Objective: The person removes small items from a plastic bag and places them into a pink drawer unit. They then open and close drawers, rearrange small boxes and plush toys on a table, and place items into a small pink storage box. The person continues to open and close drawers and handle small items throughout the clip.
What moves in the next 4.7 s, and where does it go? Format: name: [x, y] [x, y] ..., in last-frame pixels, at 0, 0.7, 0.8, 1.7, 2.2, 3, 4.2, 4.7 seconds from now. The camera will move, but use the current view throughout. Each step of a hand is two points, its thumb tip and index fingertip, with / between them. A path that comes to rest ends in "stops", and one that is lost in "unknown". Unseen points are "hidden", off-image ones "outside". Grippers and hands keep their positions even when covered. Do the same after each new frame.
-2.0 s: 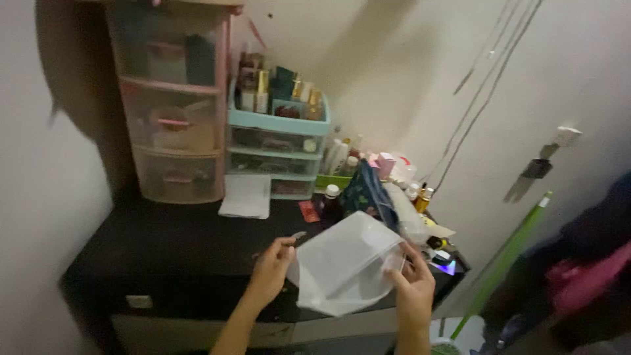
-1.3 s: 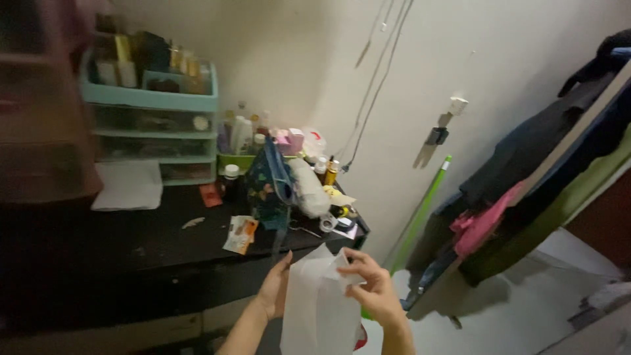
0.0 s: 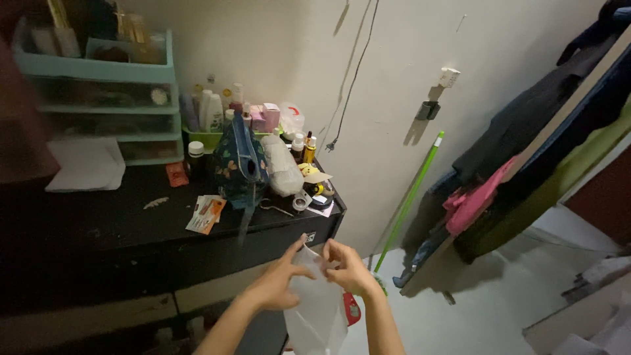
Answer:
translucent plastic zip bag: [315, 311] [316, 322] [314, 321] [321, 301] [324, 313] [317, 295] [303, 278] [320, 285]
small white tape roll: [301, 201] [310, 220] [313, 217] [330, 233] [308, 299] hidden hidden hidden
yellow star-shaped plush toy: [311, 174] [311, 174] [311, 174] [311, 174] [311, 174] [311, 174] [306, 175] [340, 175]
left hand: [288, 298]/[312, 284] [290, 290]/[307, 284] [291, 296]/[306, 285] [298, 291]/[308, 274] [311, 292]/[315, 267] [291, 288]/[304, 266] [288, 269]/[294, 244] [293, 276]/[301, 250]
right hand: [329, 273]/[330, 262] [312, 227]/[319, 213] [309, 223]/[319, 208] [347, 238]/[344, 228] [317, 303]/[314, 291] [341, 194]/[339, 186] [314, 184]/[315, 176] [359, 187]/[352, 177]

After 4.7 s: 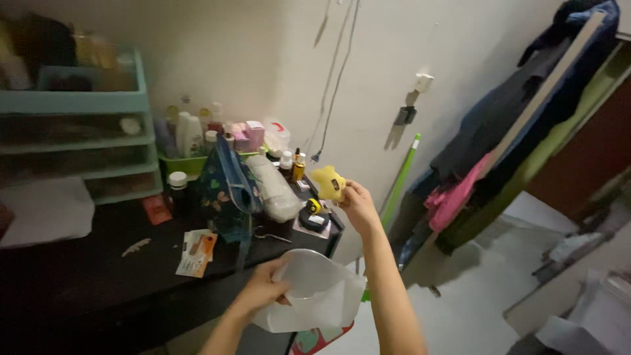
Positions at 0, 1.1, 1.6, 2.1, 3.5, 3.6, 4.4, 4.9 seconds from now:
translucent plastic zip bag: [314, 294] [329, 300] [323, 293] [325, 293] [318, 303] [318, 304] [314, 292] [316, 290]
yellow star-shaped plush toy: [328, 182] [317, 328] [323, 310] [324, 308] hidden hidden hidden hidden
black round case with yellow tape measure: [314, 216] [314, 216] [320, 209] [325, 211] [330, 286] [329, 287] [313, 287] hidden
left hand: [286, 289]/[292, 261] [305, 292]/[311, 263] [300, 286]/[301, 260] [303, 285]/[306, 258] [306, 285]/[312, 257] [307, 285]/[315, 256] [295, 281]/[303, 251] [299, 280]/[304, 253]
right hand: [344, 191]/[336, 182] [334, 243]/[333, 237] [313, 225]/[321, 192] [317, 227]/[328, 194] [325, 269]/[321, 276] [322, 270]/[317, 282] [335, 267]/[325, 264] [339, 214]/[342, 214]

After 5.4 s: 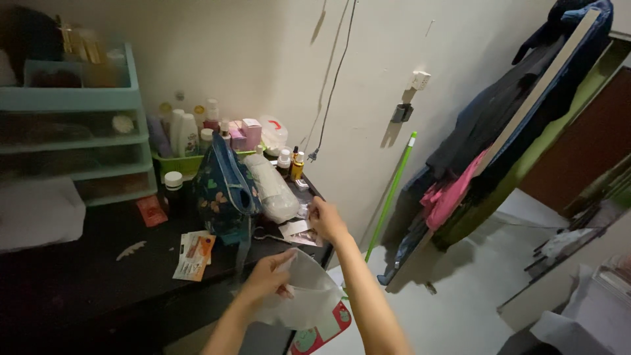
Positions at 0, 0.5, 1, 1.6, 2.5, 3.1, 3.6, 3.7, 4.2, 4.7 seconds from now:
translucent plastic zip bag: [301, 293] [303, 301] [301, 304] [305, 300] [301, 300] [307, 291] [321, 284] [320, 281] [328, 293] [303, 314]
small photo cards and wrappers: [300, 232] [296, 233] [303, 233] [302, 236] [316, 259] [316, 276] [331, 283] [327, 281] hidden hidden
left hand: [285, 282]/[294, 253] [286, 282]/[293, 258] [286, 289]/[294, 263] [290, 281]/[295, 257] [290, 277]/[298, 257] [289, 279]/[297, 249] [297, 276]/[307, 245] [295, 275]/[305, 243] [282, 272]/[287, 270] [297, 292]/[297, 285]
right hand: [313, 218]/[313, 214] [294, 240]/[298, 220] [308, 237]/[303, 224] [312, 247]/[308, 238] [306, 267]/[302, 251] [330, 285]/[317, 266] [367, 285]/[355, 260] [362, 288]/[352, 269] [376, 281]/[371, 280] [338, 272]/[331, 271]

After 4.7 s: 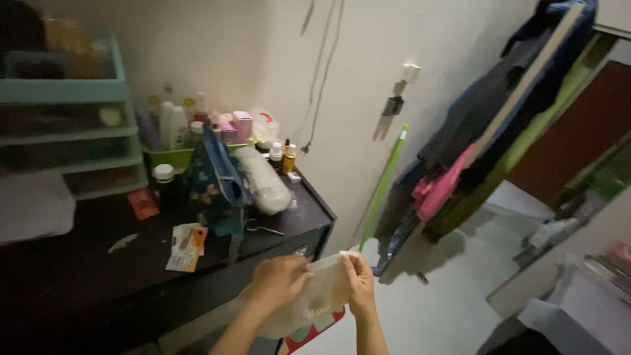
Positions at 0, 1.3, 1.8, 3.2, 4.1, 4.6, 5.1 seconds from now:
translucent plastic zip bag: [311, 298] [231, 311] [346, 232] [305, 177] [287, 173] stops
yellow star-shaped plush toy: hidden [251, 324] [355, 266] hidden hidden hidden hidden
stack of white papers: [35, 207] [35, 207] [35, 207] [35, 207] [35, 207] [35, 207] [2, 157]
left hand: [305, 276]/[306, 269] [204, 291]/[205, 288] [262, 248]/[256, 235] [263, 222]/[265, 200] [84, 221]/[73, 203] outside outside
right hand: [346, 259]/[339, 258] [271, 289]/[275, 285] [387, 246]/[384, 241] [298, 207]/[338, 193] [128, 219]/[135, 205] [90, 149]/[109, 120] [84, 139]/[84, 135]

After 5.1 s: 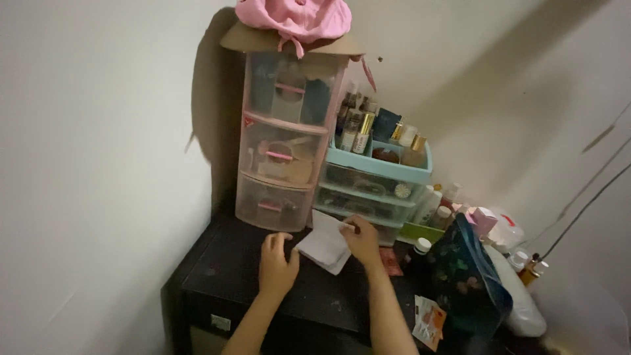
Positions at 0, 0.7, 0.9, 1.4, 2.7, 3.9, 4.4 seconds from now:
stack of white papers: [326, 244] [317, 257] [321, 254] [344, 257] [296, 226] hidden hidden
translucent drawer with pink handle: [271, 206] [271, 206] [271, 206] [299, 261] [304, 273] [315, 242] [321, 245]
left hand: [295, 253]/[291, 240] [294, 256]/[286, 241] [291, 233]/[289, 232] [280, 246]/[280, 249] [287, 257]/[287, 265] [306, 241]/[288, 236] [303, 244]/[286, 236]
right hand: [342, 229]/[342, 226] [329, 266]/[322, 257] [337, 261]/[331, 254] [348, 261]/[341, 254] [312, 220]/[310, 222] [317, 258]/[317, 248] [318, 259]/[318, 244]

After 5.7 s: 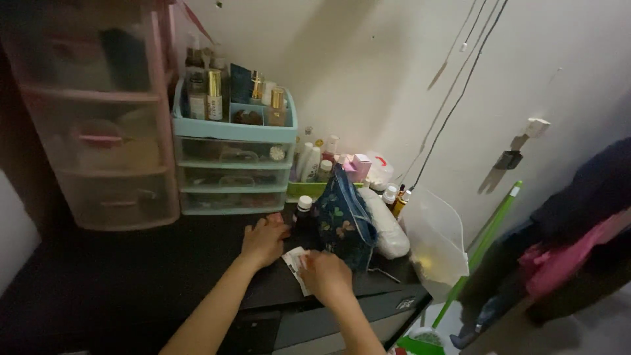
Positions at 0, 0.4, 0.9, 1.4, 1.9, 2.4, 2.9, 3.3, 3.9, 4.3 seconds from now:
orange and white packets: [299, 267] [307, 245] [288, 234] [269, 215] [276, 207] [270, 203] [271, 201] [278, 194] [332, 121] [329, 106]
small red sachet: [275, 219] [274, 227] [273, 239] stops
left hand: [278, 244]/[285, 235] [283, 245]/[278, 235] [276, 223]/[277, 220] [261, 209]/[264, 212] [261, 205]/[265, 208] [265, 198]/[261, 197] [266, 194]/[265, 191] [268, 192]/[260, 191] [276, 172]/[271, 159] [280, 187]/[281, 178]
right hand: [302, 269]/[308, 265] [315, 249]/[317, 237] [311, 232]/[306, 228] [309, 248]/[309, 248] [295, 204]/[291, 206] [281, 203]/[279, 202] [284, 209]/[277, 201] [288, 200]/[291, 199] [332, 123]/[338, 134] [333, 111]/[339, 110]

